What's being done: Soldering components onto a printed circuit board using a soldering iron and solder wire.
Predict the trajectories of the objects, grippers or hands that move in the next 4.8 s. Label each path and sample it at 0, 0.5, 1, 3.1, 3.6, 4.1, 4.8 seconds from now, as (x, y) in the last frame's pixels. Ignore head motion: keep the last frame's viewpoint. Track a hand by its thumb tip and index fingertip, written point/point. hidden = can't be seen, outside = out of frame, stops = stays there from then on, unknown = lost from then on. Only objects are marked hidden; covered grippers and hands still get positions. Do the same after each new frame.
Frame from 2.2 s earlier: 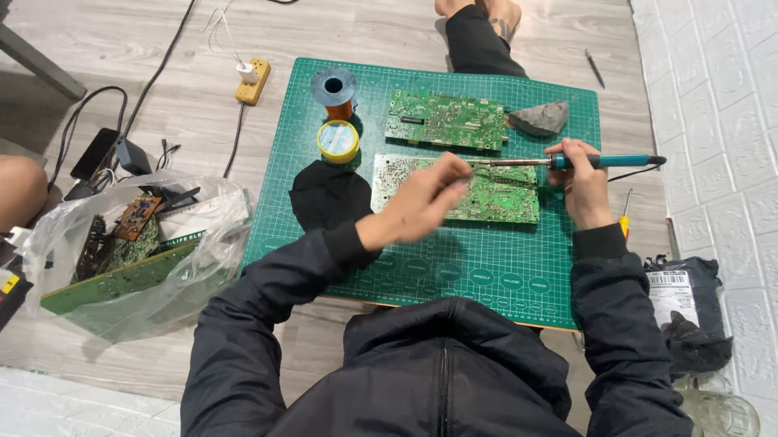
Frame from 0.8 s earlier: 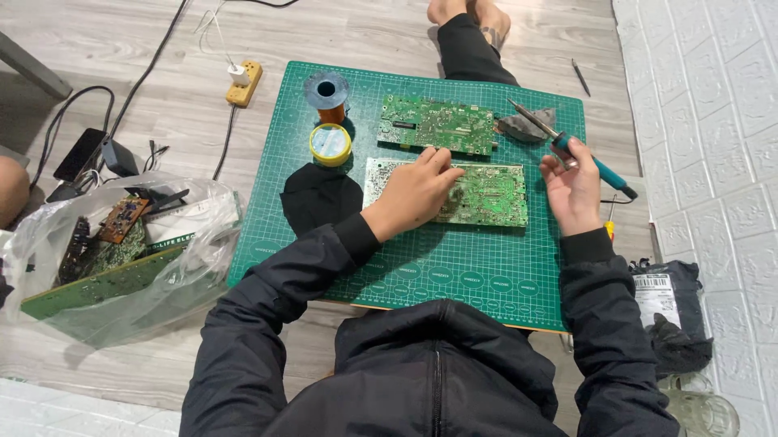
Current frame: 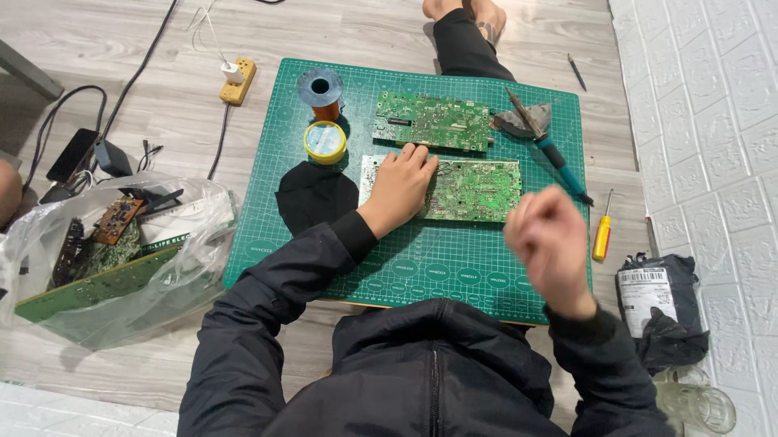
left hand: (422, 169)/(433, 160) (424, 177)/(433, 150) (431, 179)/(435, 144) (311, 317)/(308, 297) (312, 308)/(313, 291) (331, 325)/(319, 325) (425, 144)/(415, 106)
right hand: (526, 227)/(525, 227) outside (489, 391)/(509, 377) unknown

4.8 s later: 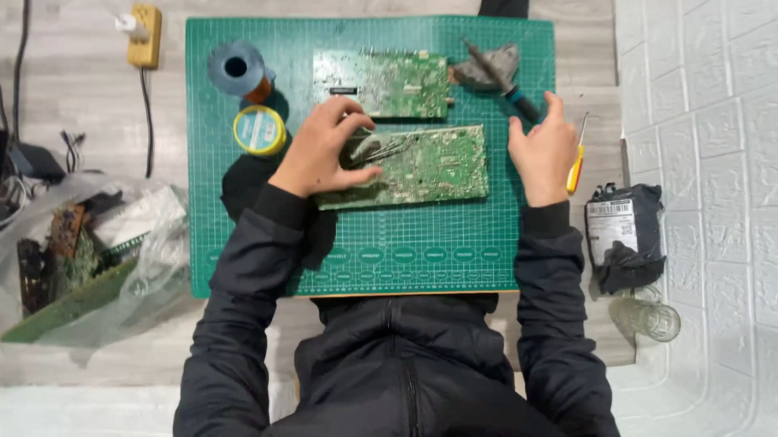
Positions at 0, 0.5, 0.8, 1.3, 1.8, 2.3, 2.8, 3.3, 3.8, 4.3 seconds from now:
teal soldering iron: (511, 93) (530, 109) (516, 126) (511, 143) (507, 184) (505, 184) (505, 181) (506, 184) (506, 182) (510, 178)
black cloth: (249, 188) (249, 188) (249, 188) (249, 188) (249, 188) (249, 188) (249, 188) (303, 238) (341, 220) (355, 212)
left hand: (384, 174)/(371, 130) (373, 134)/(360, 137) (369, 138)/(358, 144) (373, 151)/(360, 157) (378, 164)/(363, 170) (378, 167)/(363, 173) (347, 148)/(344, 149) (277, 206)/(279, 209) (354, 164)/(338, 172) (375, 144)/(379, 145)
right hand: (516, 120)/(544, 98) (534, 118)/(541, 85) (518, 134)/(521, 101) (505, 140)/(539, 141) (497, 166)/(507, 180) (498, 165)/(496, 177) (501, 167)/(498, 172) (498, 164)/(498, 172) (496, 162)/(496, 170) (503, 163)/(502, 172)

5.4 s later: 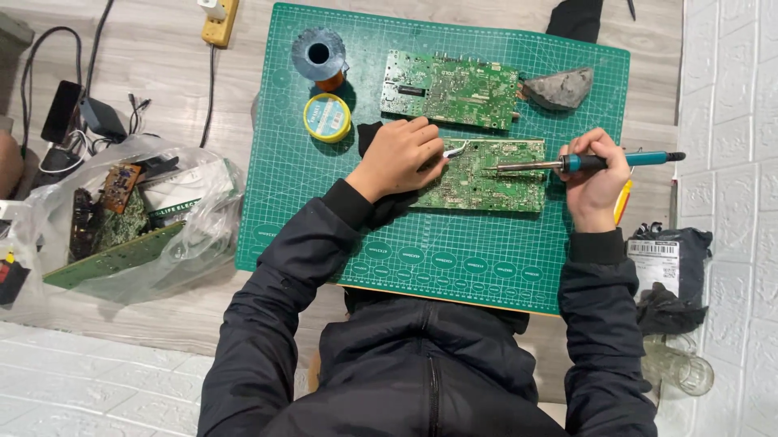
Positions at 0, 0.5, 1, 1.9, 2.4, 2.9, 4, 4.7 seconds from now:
teal soldering iron: (583, 163) (586, 160) (575, 162) (559, 154) stops
metal tweezers: (447, 152) (447, 148) (447, 137) (447, 129) (444, 134) (444, 134) (439, 132) (439, 130)
left hand: (447, 154)/(431, 152) (449, 150)/(451, 143) (441, 140)/(467, 127) (449, 128)/(459, 108) (441, 130)/(433, 132) (438, 130)/(434, 133) (443, 131)/(441, 127) (442, 131)/(438, 127)
right hand: (599, 144)/(585, 152) (602, 143)/(587, 148) (587, 143)/(571, 148) (567, 135)/(552, 146) (570, 131)/(552, 144) (571, 131)/(554, 145) (550, 137)/(552, 148) (556, 133)/(556, 144)

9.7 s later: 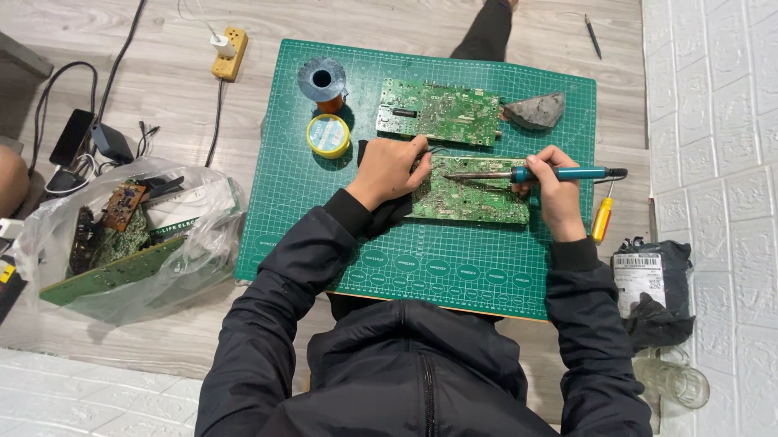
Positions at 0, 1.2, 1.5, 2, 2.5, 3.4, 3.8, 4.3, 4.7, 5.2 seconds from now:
teal soldering iron: (535, 174) (539, 161) stops
left hand: (428, 153)/(421, 150) (424, 150)/(422, 145) (425, 147)/(422, 141) (424, 148)/(422, 140) (424, 156)/(420, 152) (424, 167)/(419, 165) (426, 169)/(419, 166) (427, 167)/(423, 162) stops
right hand: (530, 156)/(530, 169) (547, 134)/(545, 153) (548, 134)/(544, 152) (541, 131)/(535, 150) stops

